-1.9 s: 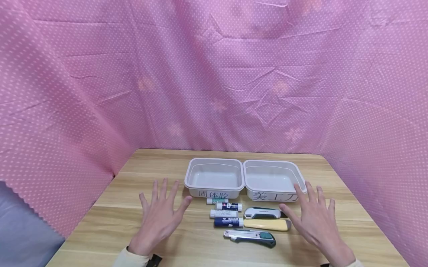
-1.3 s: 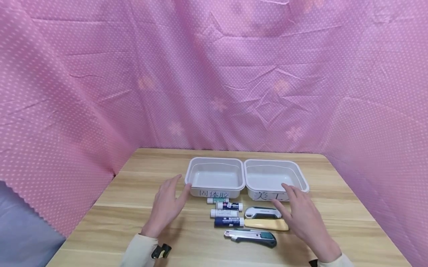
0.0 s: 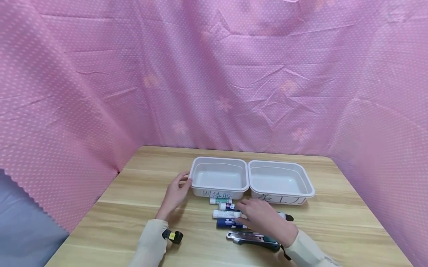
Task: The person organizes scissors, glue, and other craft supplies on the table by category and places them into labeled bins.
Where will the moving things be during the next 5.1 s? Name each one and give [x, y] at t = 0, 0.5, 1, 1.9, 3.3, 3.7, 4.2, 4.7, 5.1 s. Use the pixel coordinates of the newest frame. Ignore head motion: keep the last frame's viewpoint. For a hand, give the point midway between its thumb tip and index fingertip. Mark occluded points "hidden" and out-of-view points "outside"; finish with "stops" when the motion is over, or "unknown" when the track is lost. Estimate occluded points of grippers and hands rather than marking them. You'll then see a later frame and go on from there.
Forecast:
blue glue stick with blue cap: [231, 223] [231, 223] [231, 223] [230, 220] [228, 193] [229, 186] [230, 184] [232, 183] [234, 183]
right hand: [232, 215] [233, 223] [235, 225] [234, 218] [232, 195] [232, 189] [233, 188] [236, 187] [237, 187]

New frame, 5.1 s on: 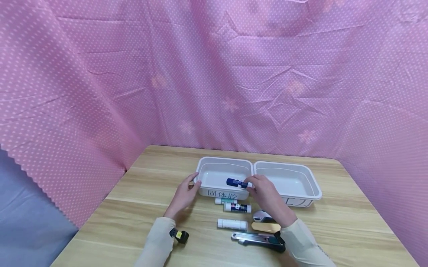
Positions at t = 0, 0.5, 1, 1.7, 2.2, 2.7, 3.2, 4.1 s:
blue glue stick with blue cap: [239, 183] [241, 183] [240, 185] [243, 187] [241, 189] [225, 178] stops
right hand: [242, 187] [243, 187] [243, 187] [244, 187] [238, 192] [233, 195] [230, 201] [228, 219]

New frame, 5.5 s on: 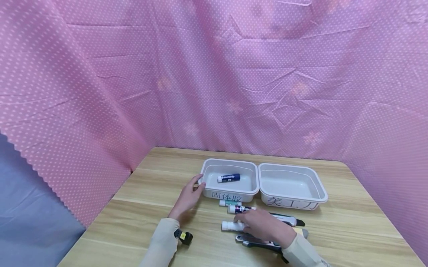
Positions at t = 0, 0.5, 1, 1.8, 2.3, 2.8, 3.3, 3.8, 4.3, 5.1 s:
white glue stick: [235, 226] [235, 227] [234, 222] [233, 201] [237, 193] [237, 187] [237, 187] [239, 184] stops
right hand: [236, 227] [235, 226] [235, 220] [236, 201] [239, 194] [239, 190] stops

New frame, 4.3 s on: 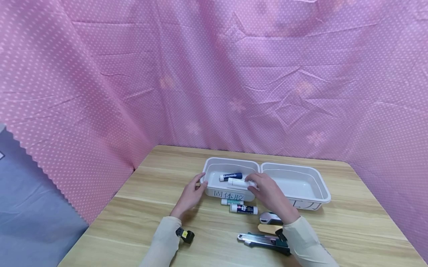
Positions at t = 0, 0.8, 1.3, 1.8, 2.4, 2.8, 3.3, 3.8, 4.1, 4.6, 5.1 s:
right hand: [243, 185] [243, 187] [244, 186] [245, 186] [243, 190] [241, 198] [239, 207] [241, 210] [243, 212] stops

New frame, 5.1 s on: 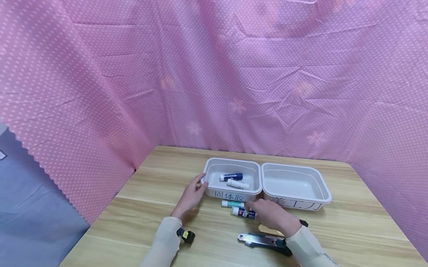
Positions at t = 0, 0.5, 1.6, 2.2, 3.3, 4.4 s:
dark navy glue stick with white cap: [245, 213] [244, 213] [243, 207] [240, 202] [241, 194] [243, 189]
right hand: [247, 214] [246, 213] [246, 206] [242, 203] [245, 197] [247, 192]

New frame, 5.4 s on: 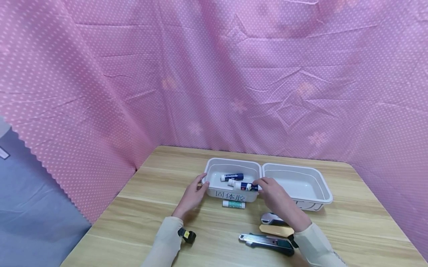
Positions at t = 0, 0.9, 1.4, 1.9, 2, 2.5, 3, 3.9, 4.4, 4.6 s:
small green and white glue stick: [234, 204] [234, 204] [234, 204] [234, 204] [234, 204] [234, 204] [234, 204] [231, 211] [229, 214] [228, 214]
right hand: [252, 189] [254, 188] [254, 187] [253, 187] [252, 189] [244, 194] [233, 200] [229, 211] [229, 214] [229, 215]

